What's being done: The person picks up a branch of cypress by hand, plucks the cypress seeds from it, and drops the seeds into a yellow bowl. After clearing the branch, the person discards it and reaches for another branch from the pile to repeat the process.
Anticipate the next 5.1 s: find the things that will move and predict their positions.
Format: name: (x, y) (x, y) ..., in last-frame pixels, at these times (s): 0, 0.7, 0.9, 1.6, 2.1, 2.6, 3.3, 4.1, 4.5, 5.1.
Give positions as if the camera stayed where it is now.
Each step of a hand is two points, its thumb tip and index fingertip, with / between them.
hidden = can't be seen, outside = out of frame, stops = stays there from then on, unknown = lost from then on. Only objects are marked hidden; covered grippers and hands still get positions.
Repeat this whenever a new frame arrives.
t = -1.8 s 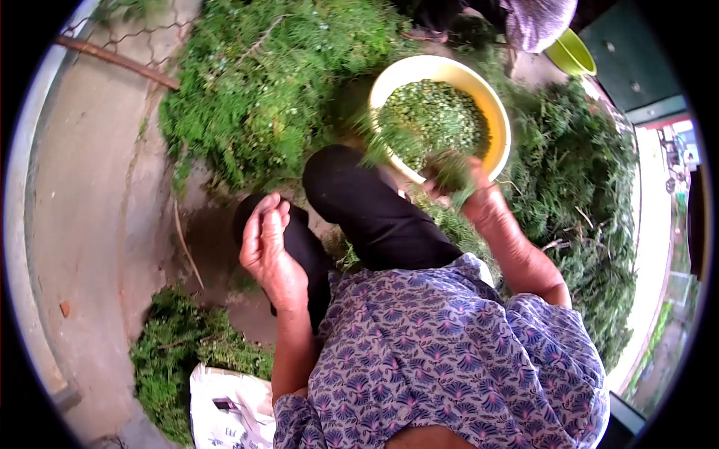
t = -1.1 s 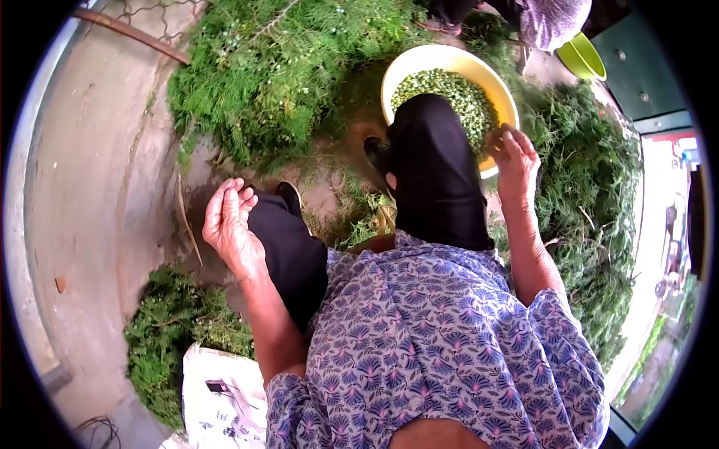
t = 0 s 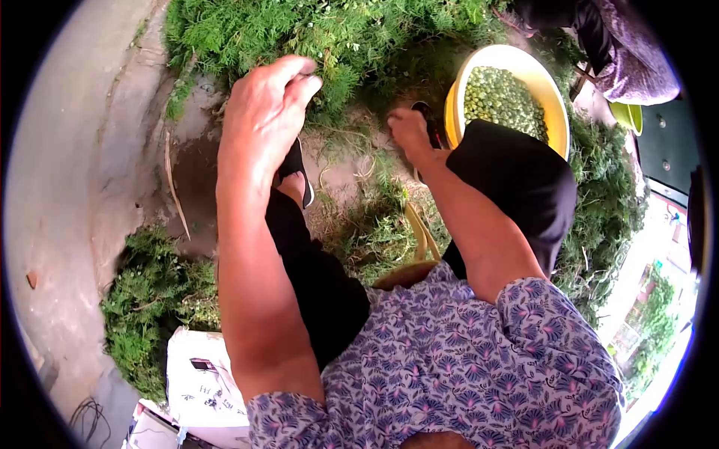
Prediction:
left hand: (317, 80)/(314, 74) (370, 207)/(370, 191) (374, 214)/(371, 206) (376, 203)/(378, 185) (310, 137)/(310, 108) (300, 116)/(301, 110) (403, 213)/(404, 196) (389, 184)/(387, 167) (389, 181)/(385, 175) (388, 178)/(385, 172)
right hand: (391, 117)/(387, 117) (373, 201)/(362, 192) (371, 138)/(368, 134) (375, 132)/(377, 125) (330, 111)/(322, 98) (322, 110)/(313, 103) (386, 91)/(383, 80) (380, 116)/(372, 105) (382, 96)/(377, 83) (414, 25)/(401, 20)

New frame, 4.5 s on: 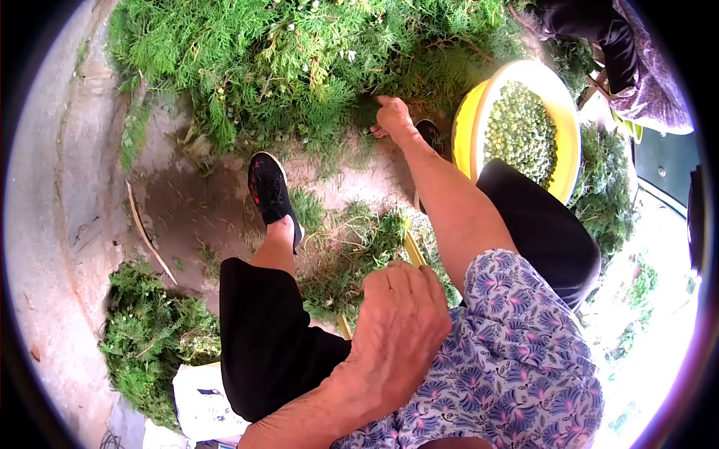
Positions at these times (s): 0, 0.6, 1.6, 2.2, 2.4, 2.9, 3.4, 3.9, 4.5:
small cypress sprig: hidden hidden hidden (359, 141) (329, 143) (319, 253) hidden hidden hidden
left hand: (411, 302)/(407, 294) (411, 299)/(408, 295) (408, 308)/(408, 291) (391, 296)/(382, 295) (327, 243)/(320, 205) (317, 216)/(290, 242) (397, 304)/(394, 307) (407, 334)/(406, 327) (396, 312)/(394, 292)
right hand: (381, 115)/(374, 97) (437, 38)/(420, 28) (371, 117)/(371, 114) (372, 128)/(367, 125) (363, 129)/(350, 123) (335, 197)/(306, 182) (321, 180)/(310, 175) (369, 119)/(368, 112) (363, 142)/(360, 138)

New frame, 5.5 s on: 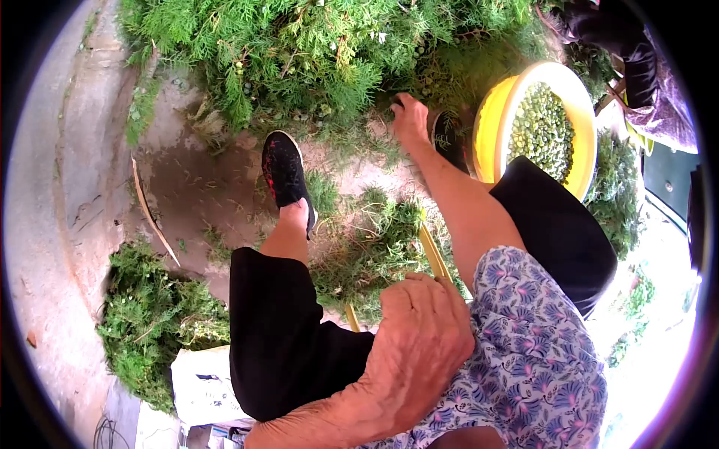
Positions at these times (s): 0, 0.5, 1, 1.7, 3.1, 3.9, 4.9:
left hand: (428, 312)/(428, 283) (431, 308)/(429, 279) (419, 298)/(415, 271) (404, 272)/(391, 285) (360, 261)/(341, 225) (433, 320)/(434, 327) (387, 331)/(382, 306)
right hand: (393, 107)/(397, 96) (398, 110)/(395, 108) (393, 106)/(389, 103) (421, 147)/(392, 144) (409, 102)/(382, 87) (484, 119)/(487, 115) (340, 155)/(316, 134)

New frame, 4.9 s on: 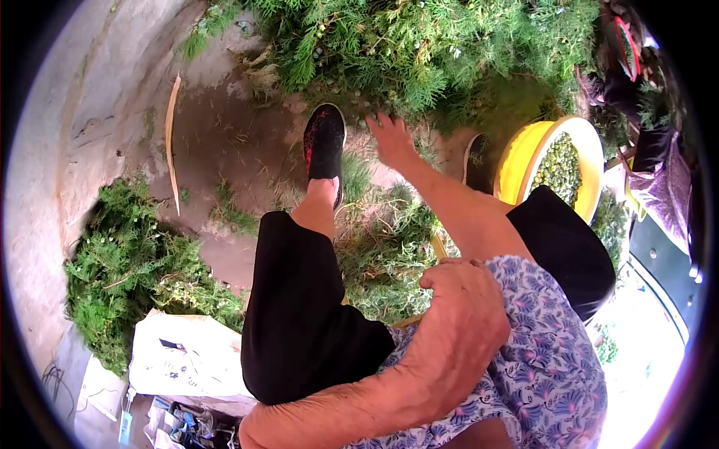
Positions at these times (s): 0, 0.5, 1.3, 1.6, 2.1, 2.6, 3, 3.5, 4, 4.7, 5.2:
cypress sprig with seeds: hidden hidden (538, 102) (601, 163) (634, 169) (634, 196) (635, 205) (639, 216) (654, 238) (644, 202) (634, 196)
left hand: (465, 297)/(464, 273) (465, 298)/(464, 285) (552, 142)/(532, 136) (613, 120)/(585, 99) (627, 135)/(626, 98) (640, 181)/(638, 155) (641, 177)/(642, 164) (646, 192)/(648, 188) (680, 206)/(669, 190) (652, 180)/(661, 156) (635, 174)/(633, 160)
right hand: (386, 145)/(369, 119) (408, 129)/(397, 111) (563, 139)/(554, 127) (593, 206)/(601, 192) (654, 187)/(656, 157) (654, 179)/(651, 156) (661, 177)/(658, 149) (667, 177)/(648, 164) (685, 155)/(678, 146) (663, 182)/(654, 156) (653, 190)/(650, 171)

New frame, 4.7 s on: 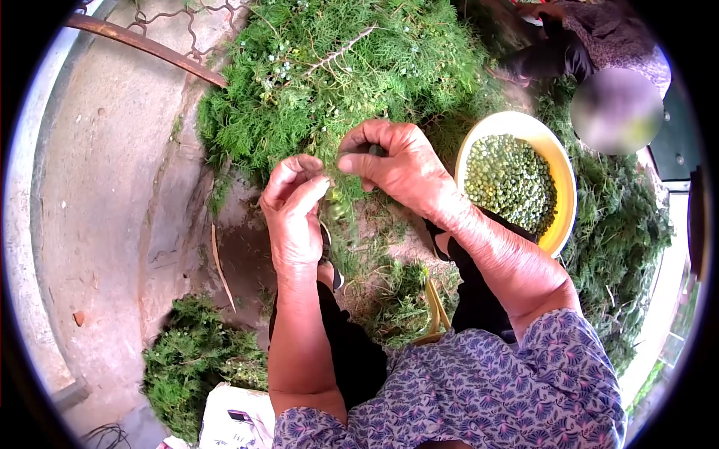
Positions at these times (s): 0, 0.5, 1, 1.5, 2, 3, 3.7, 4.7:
left hand: (324, 179)/(318, 163) (331, 181)/(330, 175) (327, 179)/(329, 176) (313, 170)/(313, 164) (328, 180)/(326, 166) (289, 189)/(284, 179) (302, 182)/(297, 169) (331, 187)/(329, 174)
right hand: (343, 165)/(344, 154) (341, 177)/(337, 169) (342, 154)/(336, 162) (342, 176)/(339, 161) (345, 179)/(337, 159) (375, 104)/(367, 107) (344, 151)/(342, 149) (345, 184)/(342, 172)

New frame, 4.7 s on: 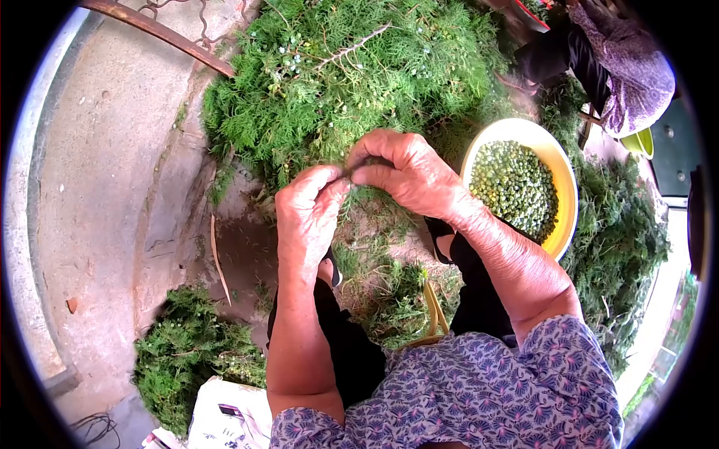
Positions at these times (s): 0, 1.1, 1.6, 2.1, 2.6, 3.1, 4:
cypress sprig with seeds: (353, 185) (362, 181) (315, 160) (346, 154) (364, 150) (361, 166) (400, 261)
left hand: (342, 181)/(341, 169) (346, 174)/(346, 172) (305, 163)/(311, 162) (332, 161)/(335, 160) (350, 170)/(350, 163) (336, 166)/(340, 169) (373, 270)/(379, 257)
right hand: (359, 179)/(356, 167) (358, 165)/(353, 161) (441, 79)/(428, 78) (355, 158)/(354, 164) (363, 161)/(368, 162) (381, 156)/(383, 147) (540, 189)/(543, 182)

